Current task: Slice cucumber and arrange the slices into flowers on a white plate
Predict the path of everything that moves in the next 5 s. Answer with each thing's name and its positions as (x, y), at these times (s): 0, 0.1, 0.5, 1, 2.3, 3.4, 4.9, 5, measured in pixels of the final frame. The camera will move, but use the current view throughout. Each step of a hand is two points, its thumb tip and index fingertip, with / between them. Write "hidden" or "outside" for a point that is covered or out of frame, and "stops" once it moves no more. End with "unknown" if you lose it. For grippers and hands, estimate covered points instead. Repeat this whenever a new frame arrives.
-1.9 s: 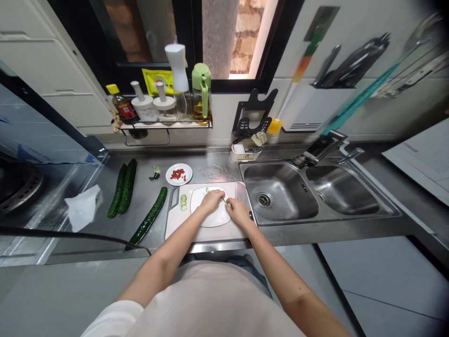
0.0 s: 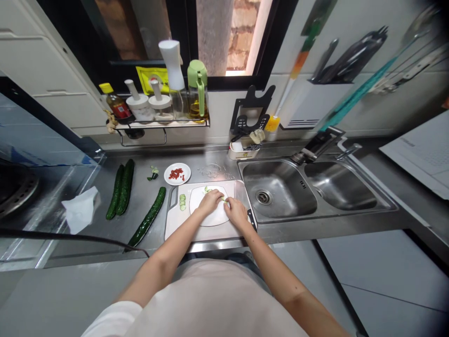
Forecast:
left hand: (221, 198)/(225, 197) (220, 197)/(224, 196) (221, 198)/(222, 197) (221, 198)/(222, 197) (221, 199)/(223, 197) (219, 199)/(221, 197) (214, 208)/(215, 206) (213, 207)/(215, 206)

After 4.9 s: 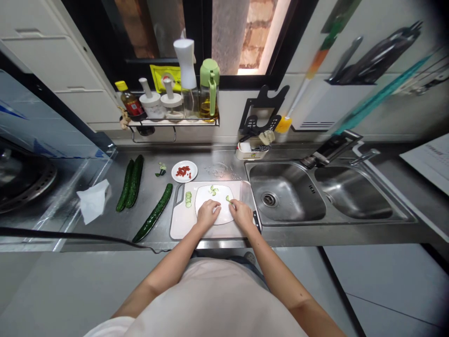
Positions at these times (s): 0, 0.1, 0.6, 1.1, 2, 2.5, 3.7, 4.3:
thin cucumber slice: hidden hidden (188, 201) (188, 201) (188, 202) (190, 201) (210, 191) (209, 194)
left hand: (219, 207)/(221, 206) (219, 207)/(220, 205) (198, 207)/(199, 205) (186, 209)/(188, 208) (189, 205)/(185, 205) (190, 203)/(188, 202) (203, 189)/(211, 202) (208, 196)/(206, 199)
right hand: (230, 205)/(230, 202) (231, 205)/(230, 202) (237, 204)/(235, 202) (228, 210)/(226, 209) (228, 214)/(225, 213) (228, 213)/(225, 212) (215, 189)/(213, 191) (213, 198)/(211, 198)

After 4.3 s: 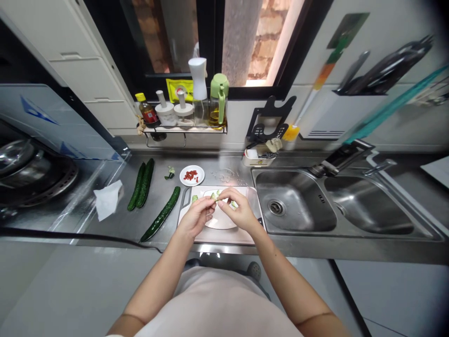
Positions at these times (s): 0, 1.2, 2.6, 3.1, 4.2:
thin cucumber slice: (215, 198) (216, 198) (233, 206) stops
left hand: (215, 199)/(212, 202) (218, 202)/(215, 199) (234, 206)/(229, 213) (235, 204)/(231, 211) (230, 207)/(229, 208)
right hand: (219, 201)/(217, 202) (219, 203)/(219, 205) (234, 206)/(233, 207) stops

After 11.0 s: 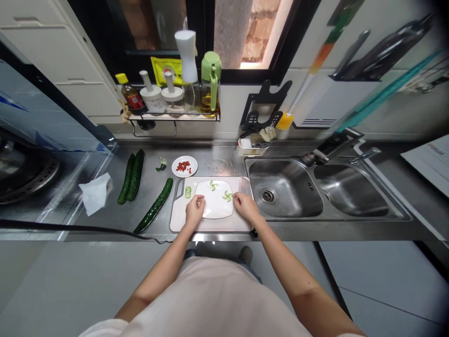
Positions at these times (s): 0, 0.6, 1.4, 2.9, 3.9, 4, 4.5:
thin cucumber slice: (188, 195) (188, 195) (188, 195) (188, 195) (188, 194) (190, 194) (208, 189)
left hand: (203, 200)/(204, 198) (202, 203)/(203, 201) (202, 203)/(203, 201) (186, 196)/(185, 195) (189, 195)/(187, 195) (190, 193)/(188, 193) (207, 189)/(203, 186)
right hand: (235, 199)/(233, 198) (232, 201)/(229, 198) (230, 201)/(229, 198) (231, 204)/(230, 203) (223, 211)/(221, 211) (223, 210)/(220, 209) (215, 190)/(213, 186)

